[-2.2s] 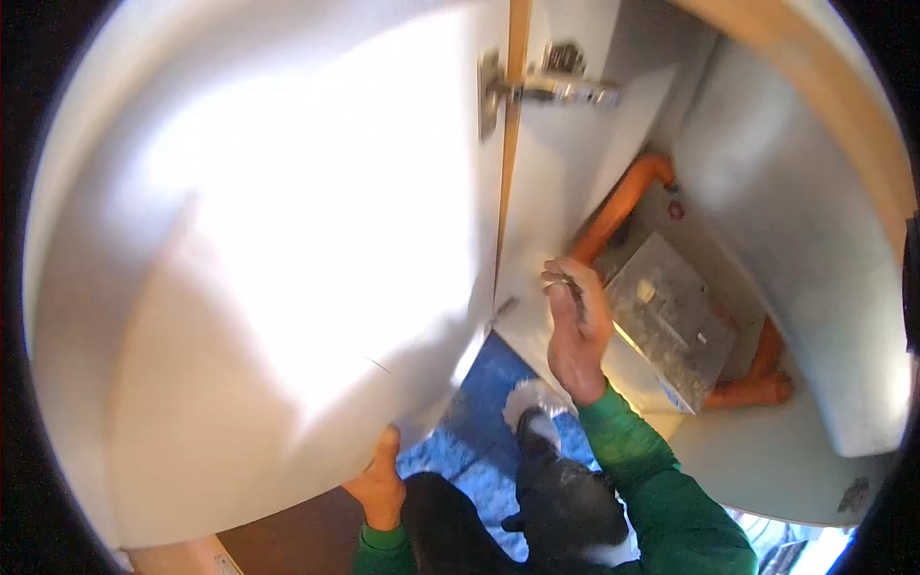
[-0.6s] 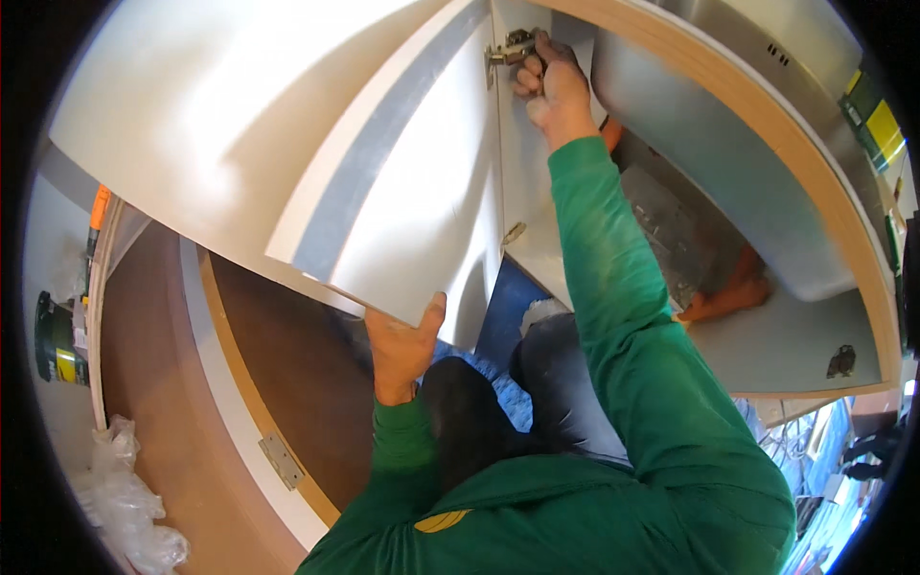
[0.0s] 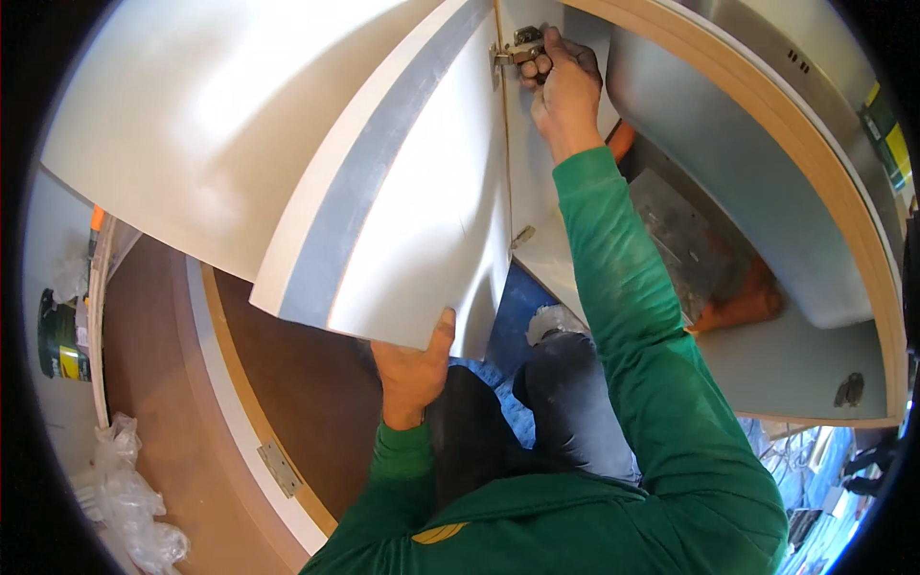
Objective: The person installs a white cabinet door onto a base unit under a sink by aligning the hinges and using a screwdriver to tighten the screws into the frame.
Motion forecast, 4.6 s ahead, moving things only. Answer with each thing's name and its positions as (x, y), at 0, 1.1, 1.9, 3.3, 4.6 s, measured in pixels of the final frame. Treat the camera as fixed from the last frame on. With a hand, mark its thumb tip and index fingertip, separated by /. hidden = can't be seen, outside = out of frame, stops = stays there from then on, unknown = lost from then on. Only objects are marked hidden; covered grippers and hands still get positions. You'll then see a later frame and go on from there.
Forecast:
white cabinet door with hinges: (424, 216) (440, 214) (466, 220) (480, 275) (459, 224)
left hand: (450, 317)/(422, 287) (467, 310)/(450, 289) (412, 331)/(394, 321) (371, 273)/(362, 279) outside
right hand: (549, 31)/(548, 43) (554, 41)/(537, 44) (521, 230)/(518, 238) (646, 509)/(641, 508) (656, 544)/(641, 537)

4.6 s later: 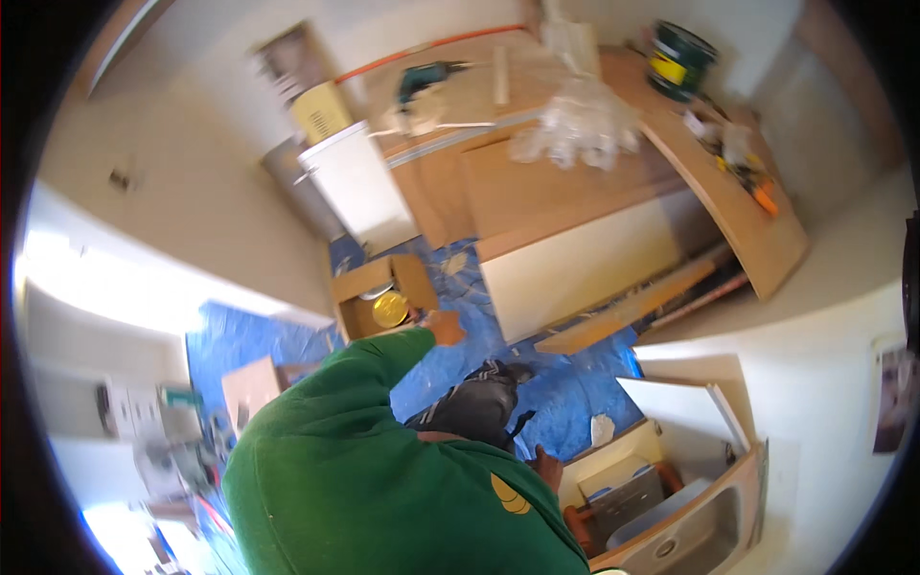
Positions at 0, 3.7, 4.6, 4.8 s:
white cabinet door with hinges: (359, 187) (251, 179) (371, 395) (415, 432)
left hand: (460, 338)/(450, 323) (115, 203)/(89, 221) (342, 310)/(368, 309) (382, 368)/(406, 361)
right hand: (531, 459)/(534, 452) (258, 166)/(263, 153) (377, 441)/(390, 437) (420, 484)/(432, 480)

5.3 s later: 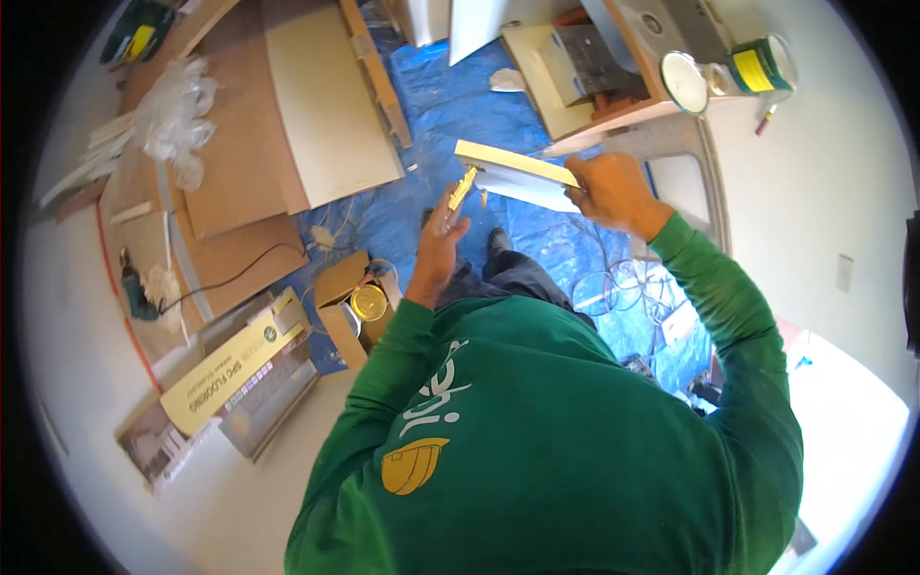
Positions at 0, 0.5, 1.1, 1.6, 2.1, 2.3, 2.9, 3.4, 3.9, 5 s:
white cabinet door with hinges: (520, 175) (561, 190) (525, 193) (554, 178) (584, 172) (593, 165) (594, 173) (602, 205) (602, 215) (584, 190)
left hand: (465, 220)/(450, 185) (521, 170)/(524, 118) (528, 264)/(538, 220) (562, 218)/(577, 200) (473, 174)/(467, 157) (448, 143)/(426, 141) (493, 37)/(483, 32) (417, 149)/(420, 147) (426, 135)/(416, 139) (626, 115)/(629, 119)
right hand: (574, 193)/(580, 178) (597, 203)/(612, 191) (571, 207)/(579, 211) (618, 197)/(611, 211) (598, 189)/(598, 205) (601, 179)/(602, 195) (590, 192)/(590, 205) (576, 205)/(580, 225) (572, 220)/(578, 229) (605, 216)/(609, 224)

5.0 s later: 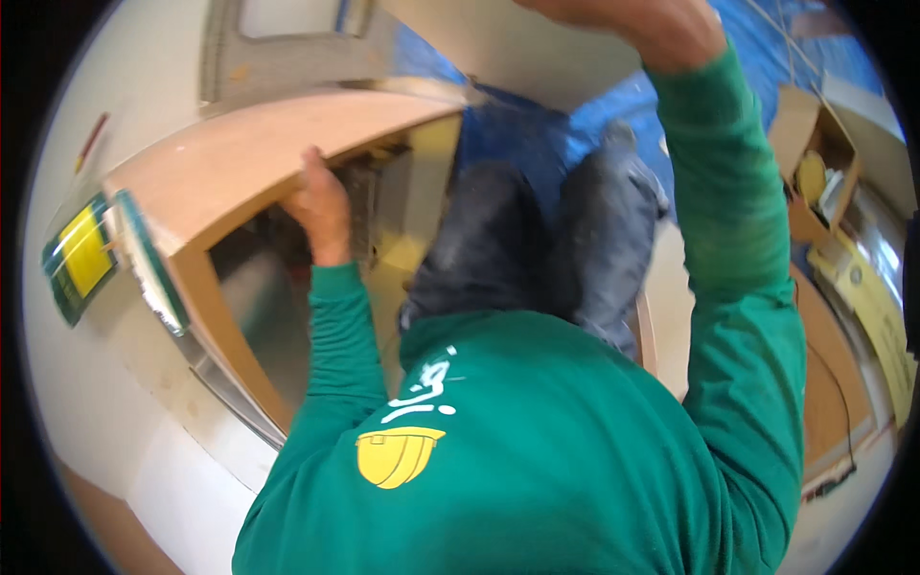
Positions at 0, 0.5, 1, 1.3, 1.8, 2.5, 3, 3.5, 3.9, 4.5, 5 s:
white cabinet door with hinges: (525, 50) (525, 71) (525, 84) (528, 67) (524, 125) (545, 137) (618, 74) (638, 81) (630, 75) (649, 87) (573, 122)
left hand: (308, 154)/(306, 141) (290, 137)/(273, 133) (361, 119)/(296, 122) (380, 122)/(328, 124) (470, 91)/(387, 54) (360, 72)/(426, 19) (480, 120)/(497, 119) (475, 92)/(492, 98) (480, 106)/(482, 117) (442, 108)/(450, 110) (544, 139)/(489, 107)

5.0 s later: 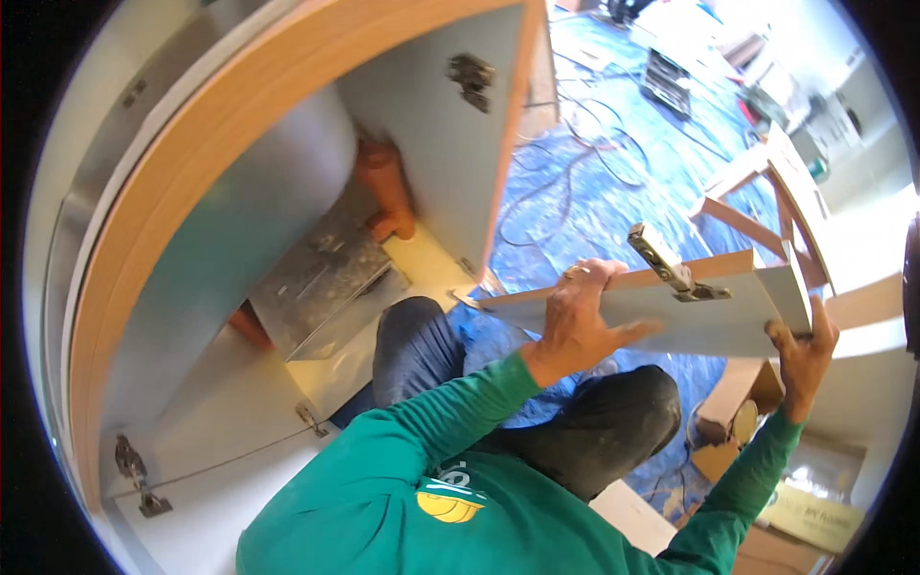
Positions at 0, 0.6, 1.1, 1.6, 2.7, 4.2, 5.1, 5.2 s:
white cabinet door with hinges: (676, 313) (654, 284) (648, 250) (636, 244) (640, 250) (636, 247) (648, 247) (642, 259)
left hand: (646, 321)/(621, 272) (589, 265)/(549, 262) (551, 189)/(539, 184) (512, 146)/(435, 97) (489, 112)/(430, 74) (461, 97)/(441, 87) (392, 68)/(394, 61) (422, 109)/(409, 85)
right hand: (761, 324)/(792, 301) (719, 341)/(738, 324) (755, 346)/(776, 320) (746, 337)/(769, 311) (704, 385)/(725, 363) (724, 394)/(741, 373) (728, 364)/(747, 339) (730, 361)/(748, 332)

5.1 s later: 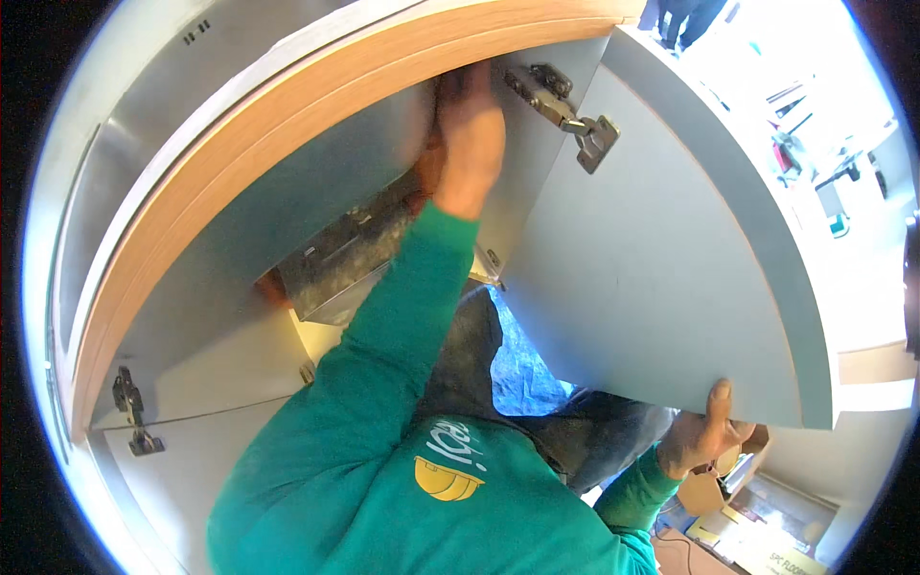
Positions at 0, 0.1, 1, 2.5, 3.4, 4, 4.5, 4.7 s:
white cabinet door with hinges: (668, 266) (665, 275) (660, 280) (662, 286) (656, 290) (655, 290) (656, 291) (653, 283)
left hand: (465, 59)/(464, 53) (492, 104)/(478, 78) (488, 267)/(482, 262) (492, 260)/(491, 256) (487, 268)/(484, 254) (492, 267)/(485, 255) (498, 266)/(488, 256) (484, 264)/(474, 254)
right hand: (724, 383)/(743, 364) (727, 380)/(746, 357) (741, 399)/(760, 376) (729, 420)/(753, 401) (751, 431)/(759, 410) (740, 417)/(749, 395) (740, 421)/(749, 399) (738, 414)/(748, 389)

